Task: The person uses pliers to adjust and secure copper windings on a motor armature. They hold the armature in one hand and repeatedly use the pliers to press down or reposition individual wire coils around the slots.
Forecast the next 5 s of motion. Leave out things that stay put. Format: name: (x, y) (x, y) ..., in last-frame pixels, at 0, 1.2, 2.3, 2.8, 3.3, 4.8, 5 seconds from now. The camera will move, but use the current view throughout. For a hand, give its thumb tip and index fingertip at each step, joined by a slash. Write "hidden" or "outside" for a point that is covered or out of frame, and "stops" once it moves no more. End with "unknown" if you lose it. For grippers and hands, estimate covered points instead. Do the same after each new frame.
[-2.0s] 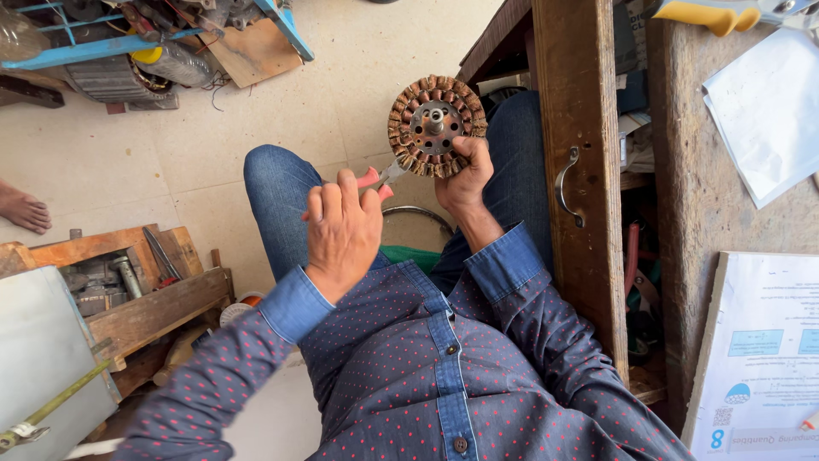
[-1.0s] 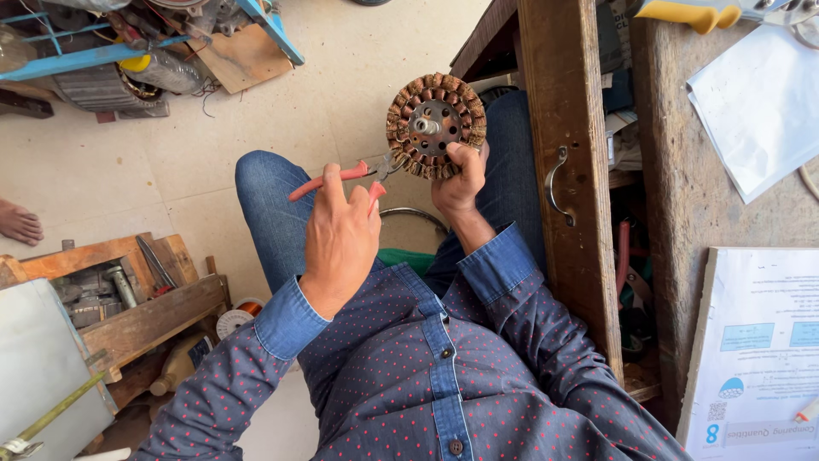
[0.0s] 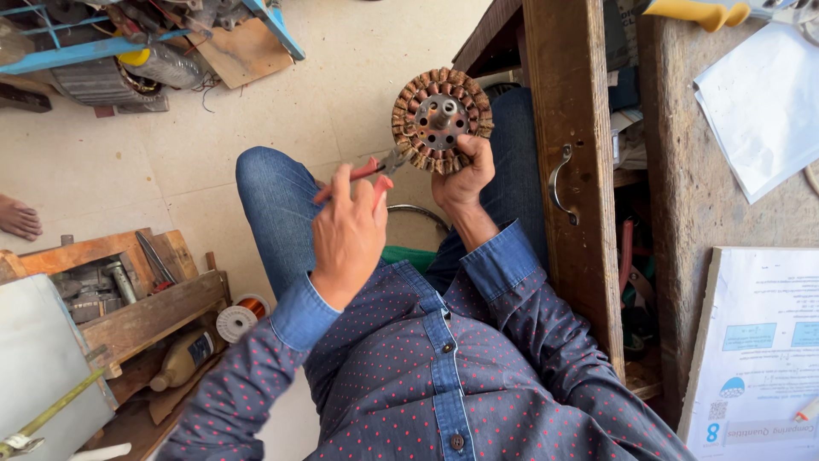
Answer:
copper-wound motor armature: (442, 120) (442, 124) (433, 121) (430, 122) (428, 125) (414, 137) (419, 130)
red-handled pliers: (372, 175) (364, 173) (355, 192) (352, 181) (349, 180) (350, 188) (344, 187)
left hand: (384, 196)/(367, 198) (378, 188)/(355, 188) (371, 205)/(362, 200) (369, 205)/(345, 207) (368, 205)/(345, 202) (356, 204)/(345, 208) (350, 197)/(332, 204)
right hand: (467, 134)/(452, 121) (466, 148)/(460, 120) (466, 117)/(451, 124) (461, 124)/(431, 105) (459, 127)/(437, 116) (438, 150)/(429, 133) (447, 131)/(444, 137)

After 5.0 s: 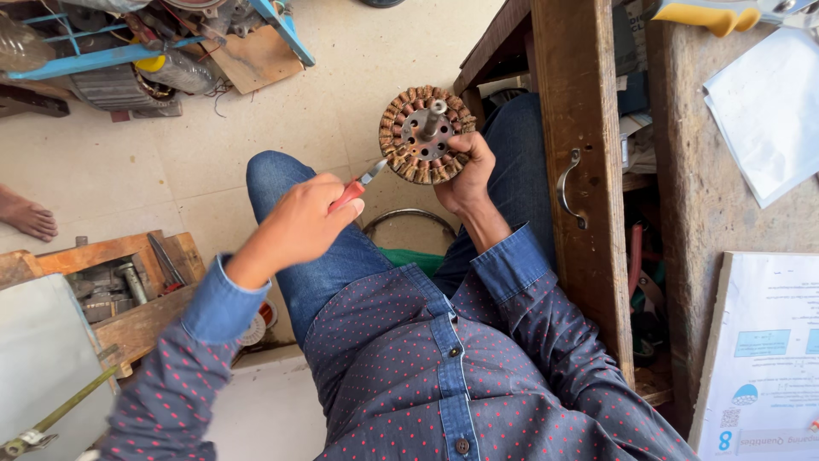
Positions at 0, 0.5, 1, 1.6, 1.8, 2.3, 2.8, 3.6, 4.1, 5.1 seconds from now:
copper-wound motor armature: (427, 134) (429, 134) (429, 134) (430, 136) (438, 131) (435, 133) (431, 135) (444, 127) (436, 131) (411, 127)
red-handled pliers: (353, 191) (353, 187) (363, 181) (366, 188) (357, 184) (359, 178) (355, 176) (367, 152) (361, 143) (378, 77)
left hand: (359, 200)/(341, 207) (372, 211)/(352, 212) (379, 197)/(357, 198) (377, 202)/(367, 198) (376, 202)/(358, 208) (379, 197)/(357, 190) (368, 189)/(347, 183) (375, 156)/(348, 145) (372, 153)/(358, 150) (405, 91)/(388, 79)
right hand: (455, 136)/(452, 142) (457, 137)/(462, 147) (455, 148)/(447, 137) (458, 140)/(456, 139) (468, 141)/(459, 137) (466, 140)/(466, 147) (460, 143)/(458, 150) (470, 127)/(464, 125) (459, 129)/(450, 128) (446, 119)/(411, 106)

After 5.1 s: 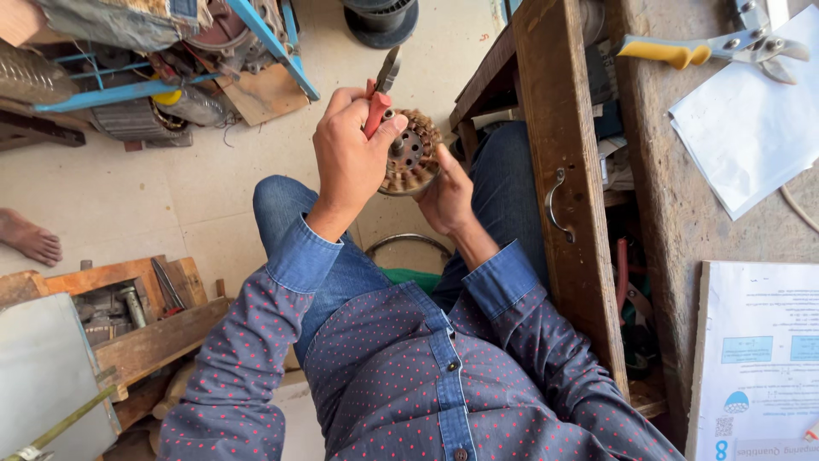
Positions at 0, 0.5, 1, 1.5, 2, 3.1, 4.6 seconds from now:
copper-wound motor armature: (409, 152) (422, 150) (430, 149) (433, 148) (433, 148) (446, 146) (447, 145)
red-handled pliers: (379, 106) (346, 175) (357, 247) (377, 218) (379, 214) (385, 207) (387, 204)
left hand: (404, 119)/(388, 108) (359, 183)/(342, 192) (362, 249)/(364, 250) (390, 244)/(372, 251) (393, 243)/(375, 248) (402, 234)/(380, 233) (399, 234)/(382, 237)
right hand: (442, 146)/(409, 135) (447, 150)/(432, 148) (451, 160)/(446, 160) (451, 161)/(448, 161) (452, 162)/(449, 164) (459, 163)/(458, 167) (461, 161)/(462, 166)

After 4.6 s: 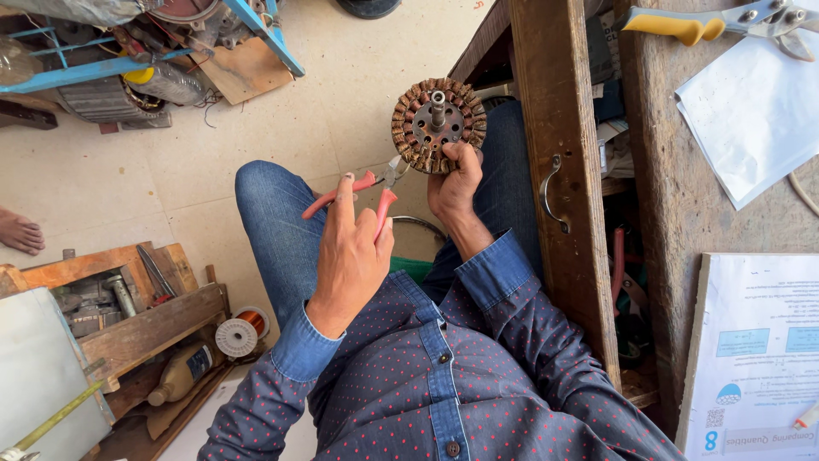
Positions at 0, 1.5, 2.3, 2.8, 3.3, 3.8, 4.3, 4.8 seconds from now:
left hand: (389, 222)/(371, 225) (390, 220)/(373, 218) (375, 225)/(360, 228) (388, 222)/(373, 225) (392, 222)/(378, 221) (388, 214)/(371, 213) (392, 205)/(375, 203) (393, 214)/(380, 205)

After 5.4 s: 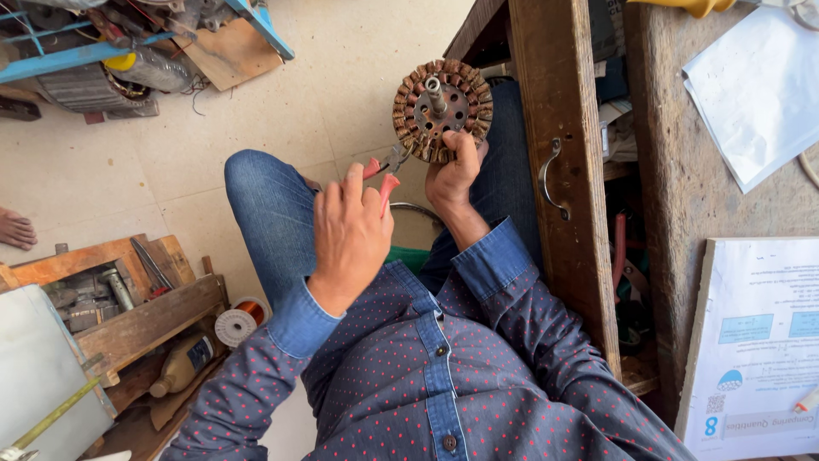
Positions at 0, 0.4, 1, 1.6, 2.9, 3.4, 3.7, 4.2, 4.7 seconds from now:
copper-wound motor armature: (443, 111) (441, 112) (438, 112) (428, 112) (422, 116) (420, 119) (417, 121) (418, 118) (424, 116)
red-handled pliers: (379, 177) (382, 175) (375, 176) (356, 175) (353, 170) (356, 177) (356, 183) (355, 178) (356, 175)
left hand: (385, 202)/(371, 203) (393, 198)/(377, 197) (378, 195)/(366, 202) (367, 207)/(352, 210) (367, 192)/(345, 193) (366, 204)/(351, 206) (367, 207)/(357, 199) (370, 212)/(352, 204) (363, 192)/(347, 194)
right hand: (457, 132)/(459, 134) (450, 141)/(450, 130) (454, 130)/(456, 133) (451, 127)/(450, 131) (444, 133)/(446, 139) (441, 135)/(444, 143) (434, 144)/(432, 145) (441, 133)/(445, 130) (446, 127)/(451, 140)

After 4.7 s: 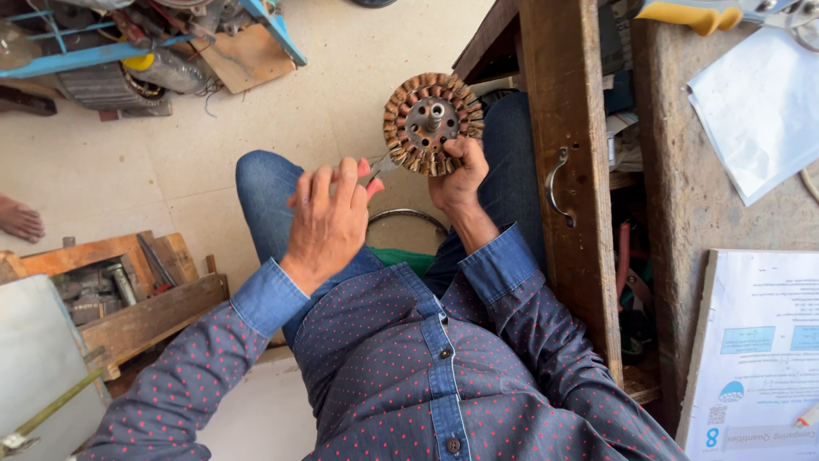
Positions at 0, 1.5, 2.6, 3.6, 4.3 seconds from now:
copper-wound motor armature: (433, 123) (430, 124) (428, 127) stops
red-handled pliers: (365, 178) (358, 163) (345, 176) (346, 178) (347, 171)
left hand: (371, 195)/(355, 196) (360, 184)/(346, 184) (355, 203)/(338, 204) (365, 197)/(344, 196) (355, 188)/(331, 183)
right hand: (454, 134)/(458, 147) (452, 134)/(443, 121) (457, 140)/(432, 123) (447, 155)/(418, 117) (450, 147)/(437, 143)

